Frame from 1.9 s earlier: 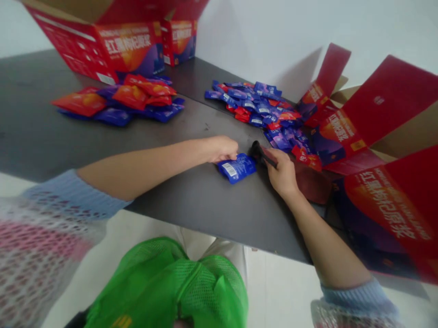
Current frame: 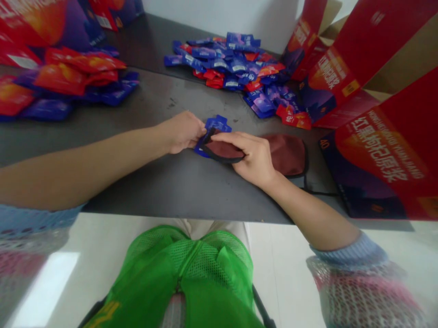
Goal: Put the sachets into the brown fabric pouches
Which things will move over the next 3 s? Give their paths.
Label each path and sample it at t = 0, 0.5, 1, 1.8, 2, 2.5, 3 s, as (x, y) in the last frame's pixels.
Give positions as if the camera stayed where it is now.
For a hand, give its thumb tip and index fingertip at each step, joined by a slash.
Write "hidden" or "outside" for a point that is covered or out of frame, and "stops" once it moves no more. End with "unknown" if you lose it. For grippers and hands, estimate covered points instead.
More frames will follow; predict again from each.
brown fabric pouch with black trim: (264, 151) (288, 149) (255, 151) (285, 148) (263, 146) (274, 147) (261, 148)
blue sachet: (214, 130) (215, 142) (220, 128) (211, 144) (209, 149) (210, 148) (212, 139)
right hand: (230, 148)/(212, 138) (246, 125)/(240, 122) (227, 158)/(204, 155) (248, 134)/(236, 124) (231, 147)/(220, 140) (238, 146)/(222, 138) (228, 149)/(215, 146)

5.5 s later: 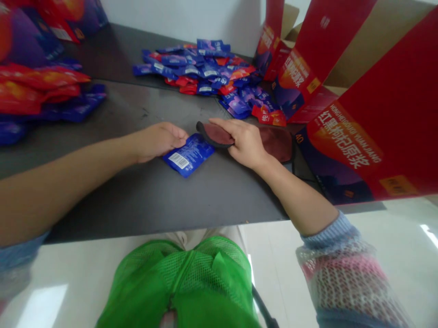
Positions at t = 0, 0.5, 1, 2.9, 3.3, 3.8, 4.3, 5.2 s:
brown fabric pouch with black trim: (257, 141) (224, 149) (246, 139) (226, 149) (235, 143) (239, 111) (236, 130) (223, 138)
blue sachet: (189, 154) (188, 153) (187, 153) hidden (194, 149) (193, 151) (184, 156) (174, 159)
right hand: (230, 144)/(207, 123) (209, 168)/(173, 161) (210, 142)/(200, 131) (215, 167)/(174, 157) (219, 162)/(200, 164) (237, 121)/(222, 104) (228, 149)/(196, 137) (220, 156)/(182, 150)

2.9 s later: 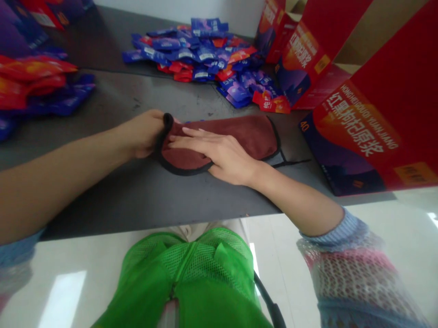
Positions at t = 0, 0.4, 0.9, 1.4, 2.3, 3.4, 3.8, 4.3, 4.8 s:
brown fabric pouch with black trim: (224, 139) (234, 132) (238, 96) (236, 118) (222, 127) (212, 128) (232, 117) (232, 116) (236, 119)
blue sachet: hidden (188, 139) (190, 142) (181, 148) (171, 152) (184, 116) (190, 129) outside (20, 43)
left hand: (181, 133)/(191, 132) (180, 134)/(186, 137) (183, 133)/(185, 139) (186, 138)/(185, 136) (182, 132)/(193, 129) (181, 130)/(183, 127) (194, 137)/(184, 121) (30, 61)/(6, 46) (35, 40)/(8, 23)
right hand: (213, 159)/(169, 149) (217, 153)/(198, 156) (235, 107)/(218, 89) (227, 140)/(192, 128) (219, 147)/(178, 142) (209, 152)/(183, 152) (238, 119)/(221, 97) (231, 124)/(215, 104) (235, 124)/(217, 108)

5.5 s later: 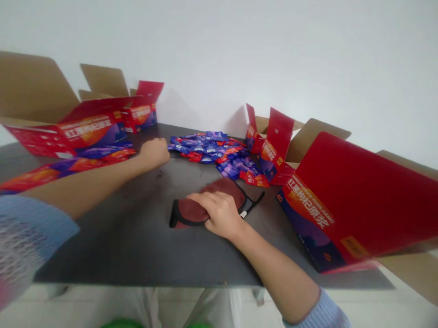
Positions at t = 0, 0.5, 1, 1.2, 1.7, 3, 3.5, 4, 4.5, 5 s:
brown fabric pouch with black trim: (209, 200) (216, 199) (213, 192) (232, 178) (227, 179) (217, 192) (234, 184) (218, 188) (230, 188) (239, 190)
blue sachet: hidden (178, 143) (180, 169) (180, 184) (200, 193) hidden (196, 194) (194, 198) (190, 200) (196, 198)
left hand: (165, 155)/(163, 148) (180, 156)/(185, 153) unknown
right hand: (206, 214)/(187, 198) (201, 216)/(189, 205) (210, 196)/(205, 191) (239, 168)/(240, 168) (241, 178)/(241, 166) (215, 207)/(188, 204) (230, 194)/(208, 190) (209, 195)/(194, 184) (222, 198)/(201, 188) (223, 193)/(207, 183)

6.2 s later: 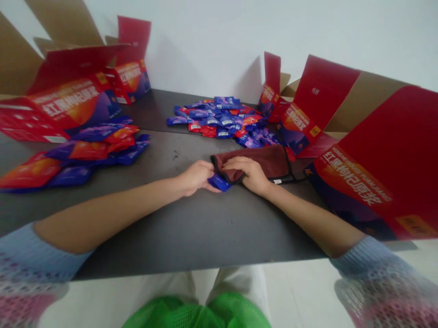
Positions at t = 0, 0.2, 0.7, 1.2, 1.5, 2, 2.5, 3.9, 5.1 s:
brown fabric pouch with black trim: (253, 164) (244, 169) (261, 162) (256, 157) (248, 174) (270, 168) (248, 176) (247, 171) (246, 172)
right hand: (235, 172)/(222, 173) (225, 184)/(215, 188) (238, 173)/(238, 182) (254, 156)/(243, 158) (240, 191)/(214, 182) (252, 173)/(237, 162) (241, 190)/(220, 179) (247, 185)/(215, 181) (236, 182)/(214, 179)

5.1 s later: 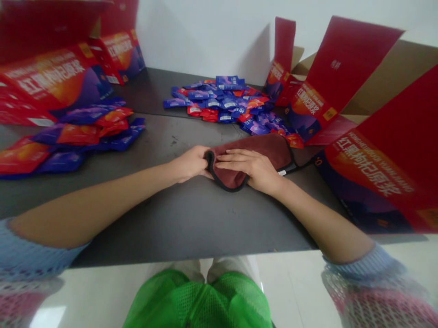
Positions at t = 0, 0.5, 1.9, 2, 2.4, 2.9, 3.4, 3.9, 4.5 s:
brown fabric pouch with black trim: (250, 159) (266, 156) (274, 157) (274, 157) (264, 159) (254, 162) (258, 157) (264, 153) (248, 161)
blue sachet: hidden (220, 169) (224, 168) (224, 167) (218, 171) (210, 172) (218, 170) (222, 167) hidden
left hand: (214, 169)/(229, 157) (221, 164)/(226, 162) (212, 161)/(220, 151) (213, 160)/(220, 151) (214, 161)/(220, 150) (210, 160)/(210, 148) (211, 163)/(213, 149) (213, 159)/(214, 150) (211, 162)/(215, 148)
right hand: (238, 170)/(214, 166) (255, 164)/(231, 158) (259, 160)/(241, 149) (259, 158)/(242, 144) (252, 167)/(232, 150) (246, 175)/(219, 168) (241, 169)/(234, 177) (248, 161)/(242, 171) (233, 171)/(215, 169)

